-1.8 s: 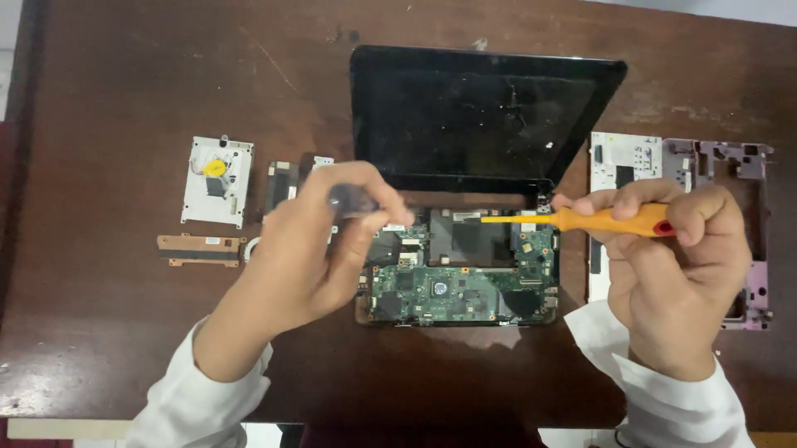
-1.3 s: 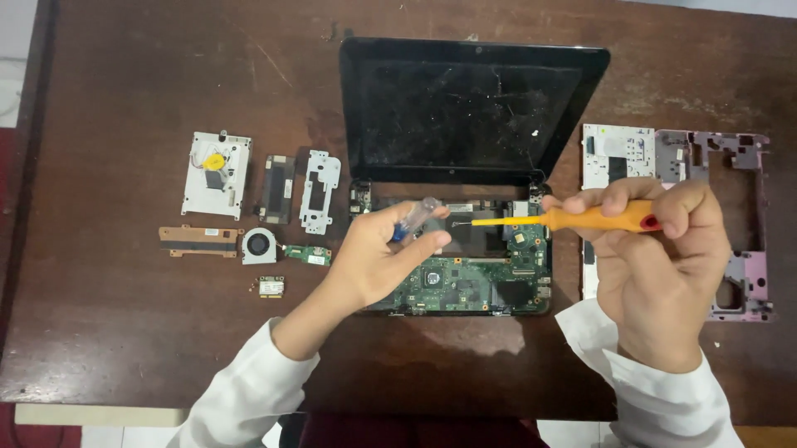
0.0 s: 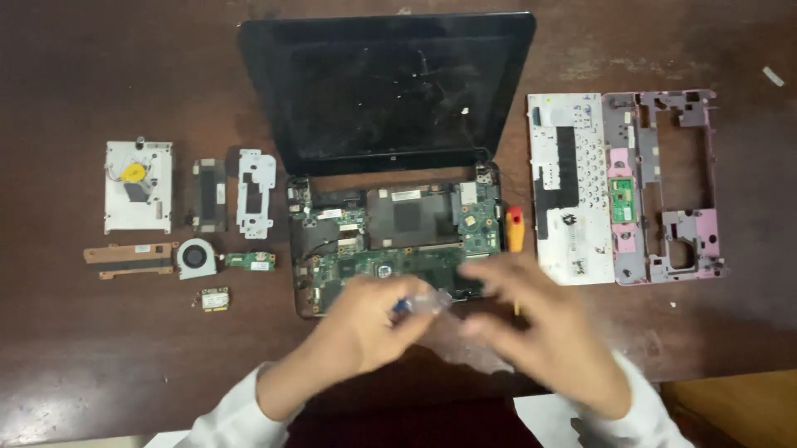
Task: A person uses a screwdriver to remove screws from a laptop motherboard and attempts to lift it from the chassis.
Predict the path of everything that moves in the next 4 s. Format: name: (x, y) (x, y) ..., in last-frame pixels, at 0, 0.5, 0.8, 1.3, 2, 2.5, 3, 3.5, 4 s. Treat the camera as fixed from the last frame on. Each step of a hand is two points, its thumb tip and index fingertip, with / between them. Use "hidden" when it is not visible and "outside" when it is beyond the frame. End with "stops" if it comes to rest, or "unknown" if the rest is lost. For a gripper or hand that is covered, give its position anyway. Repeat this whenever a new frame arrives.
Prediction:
screwdriver with clear blue handle: (406, 306) (749, 299) (645, 277) (533, 253) (527, 272) stops
left hand: (429, 311)/(438, 313) (464, 301)/(460, 308) (443, 296)/(440, 295) (471, 296)/(469, 296) (514, 336)/(510, 345) (538, 317)/(537, 317) (560, 269)/(550, 275) (542, 310)/(545, 321) (519, 329)/(533, 317)
right hand: (465, 331)/(461, 268) (621, 290)/(629, 283) (601, 251)/(608, 234) (547, 257)/(554, 246) (568, 300)/(564, 296) (537, 323)/(530, 327) (625, 281)/(623, 274) (543, 325)/(548, 320) (531, 326)/(540, 323)

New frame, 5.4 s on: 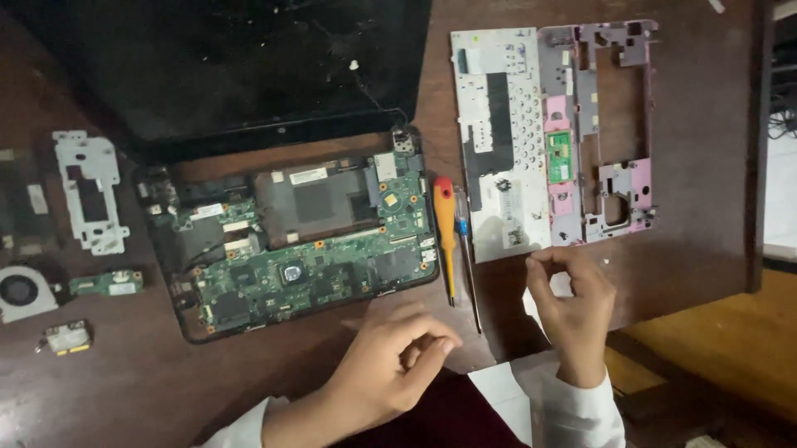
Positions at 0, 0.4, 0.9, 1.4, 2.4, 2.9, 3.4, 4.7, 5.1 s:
yellow screwdriver with red cap: (446, 235) (446, 235) (446, 235) (446, 235) (488, 300) (456, 340) (440, 360) (412, 340) (418, 353)
left hand: (446, 343)/(456, 353) (416, 347)/(422, 357) (376, 346)/(384, 345) (314, 298)/(323, 293) (343, 322)/(353, 299) (343, 298)/(353, 291) (366, 306)/(400, 284) (372, 307)/(393, 289) (371, 308)/(397, 286)
right hand: (535, 261)/(534, 262) (513, 249)/(516, 244) (518, 241)/(528, 237) (471, 256)/(480, 243) (493, 307)/(515, 303) (441, 315)/(473, 370) (407, 346)/(462, 405) (392, 348)/(424, 359) (424, 407)/(428, 414)

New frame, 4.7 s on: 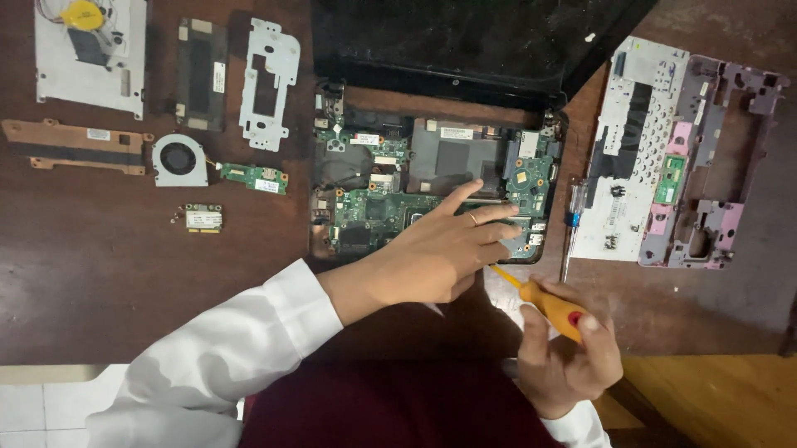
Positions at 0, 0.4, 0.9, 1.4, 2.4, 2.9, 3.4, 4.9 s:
yellow screwdriver with red cap: (548, 305) (544, 318) (549, 303) (540, 291) (547, 281) (551, 278) (548, 281) (560, 268)
right hand: (523, 308)/(585, 319) (550, 367)/(561, 372) (586, 381)/(591, 362) (583, 327)/(577, 315) (587, 299)/(582, 303) (608, 303)/(583, 288) (571, 319)/(586, 300) (628, 287)/(606, 271)

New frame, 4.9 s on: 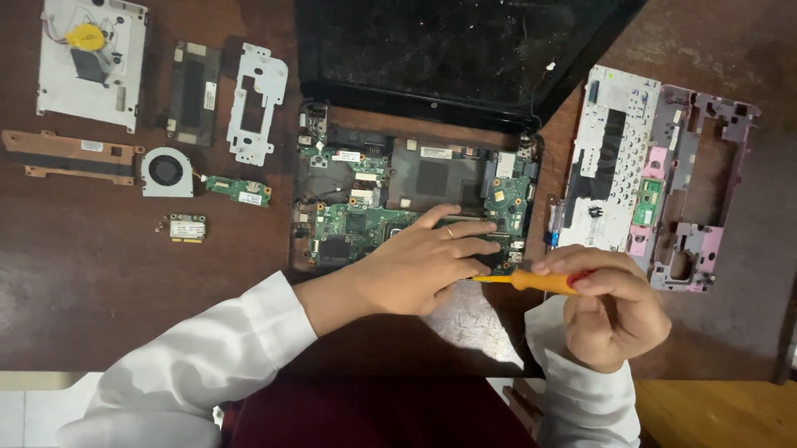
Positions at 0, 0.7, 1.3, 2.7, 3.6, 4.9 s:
yellow screwdriver with red cap: (536, 281) (568, 275) (515, 305) (487, 281) (482, 267) (385, 338)
left hand: (448, 281)/(483, 277) (474, 286)/(479, 273) (470, 302)/(464, 302) (475, 321)/(455, 313) (481, 315)/(459, 306) (317, 252)/(316, 267)
right hand: (594, 299)/(575, 283) (636, 276)/(637, 283) (480, 299)/(475, 283) (594, 273)/(573, 278) (594, 259)/(595, 262) (395, 358)/(378, 304)

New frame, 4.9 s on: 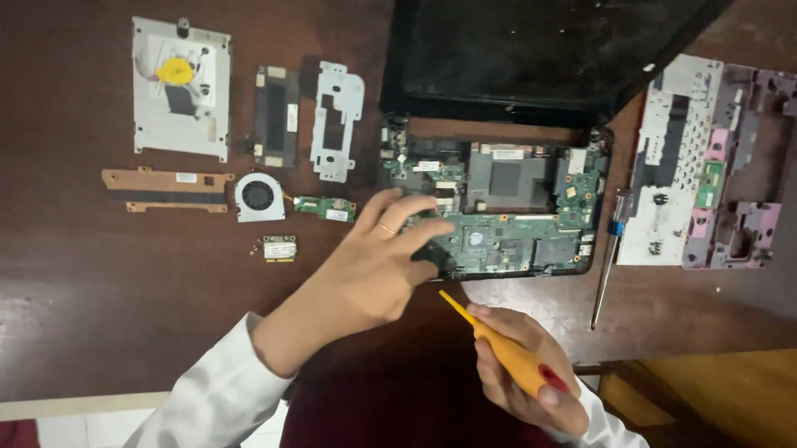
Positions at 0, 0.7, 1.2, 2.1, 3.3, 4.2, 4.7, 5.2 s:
yellow screwdriver with red cap: (504, 350) (468, 345) (479, 357) (457, 327) (483, 329) (489, 316) (491, 332) (492, 340)
left hand: (419, 268)/(417, 283) (414, 266)/(416, 280) (413, 283)/(422, 282) (439, 292)/(427, 291) (417, 271)/(437, 284) (423, 269)/(435, 284) (426, 272)/(437, 285) (422, 277)/(436, 284)
right hand: (523, 370)/(487, 316) (444, 335)/(479, 372) (491, 401)/(490, 423) (505, 417)/(467, 406) (519, 357)/(495, 338) (517, 334)/(505, 338) (535, 374)/(498, 360) (491, 384)/(489, 379)

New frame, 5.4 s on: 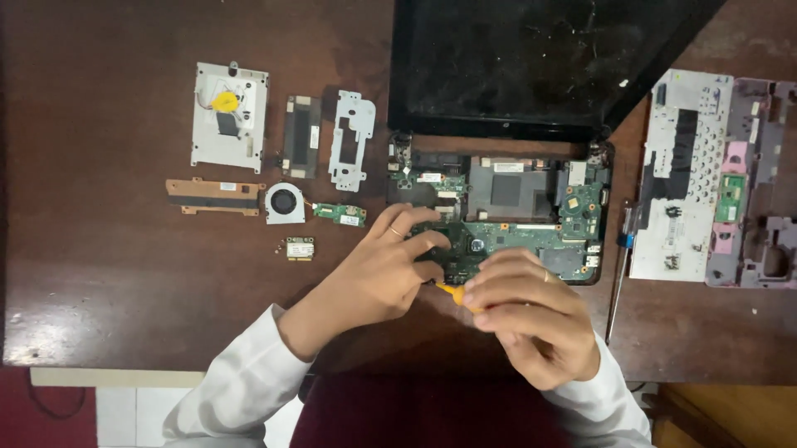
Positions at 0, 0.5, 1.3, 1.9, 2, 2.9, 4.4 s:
yellow screwdriver with red cap: (463, 296) (472, 305) (476, 291) (484, 290) (487, 292) (501, 316) (651, 277)
left hand: (424, 271)/(433, 281) (419, 268)/(433, 282) (415, 283)/(433, 286) (429, 284)/(431, 284) (432, 285)/(431, 283) (441, 318)/(440, 323) (422, 247)/(416, 247)
right hand: (498, 328)/(475, 324) (528, 348)/(478, 348) (516, 308)/(496, 307) (536, 296)/(545, 333) (544, 293)/(546, 330) (451, 317)/(448, 303) (727, 240)/(706, 254)

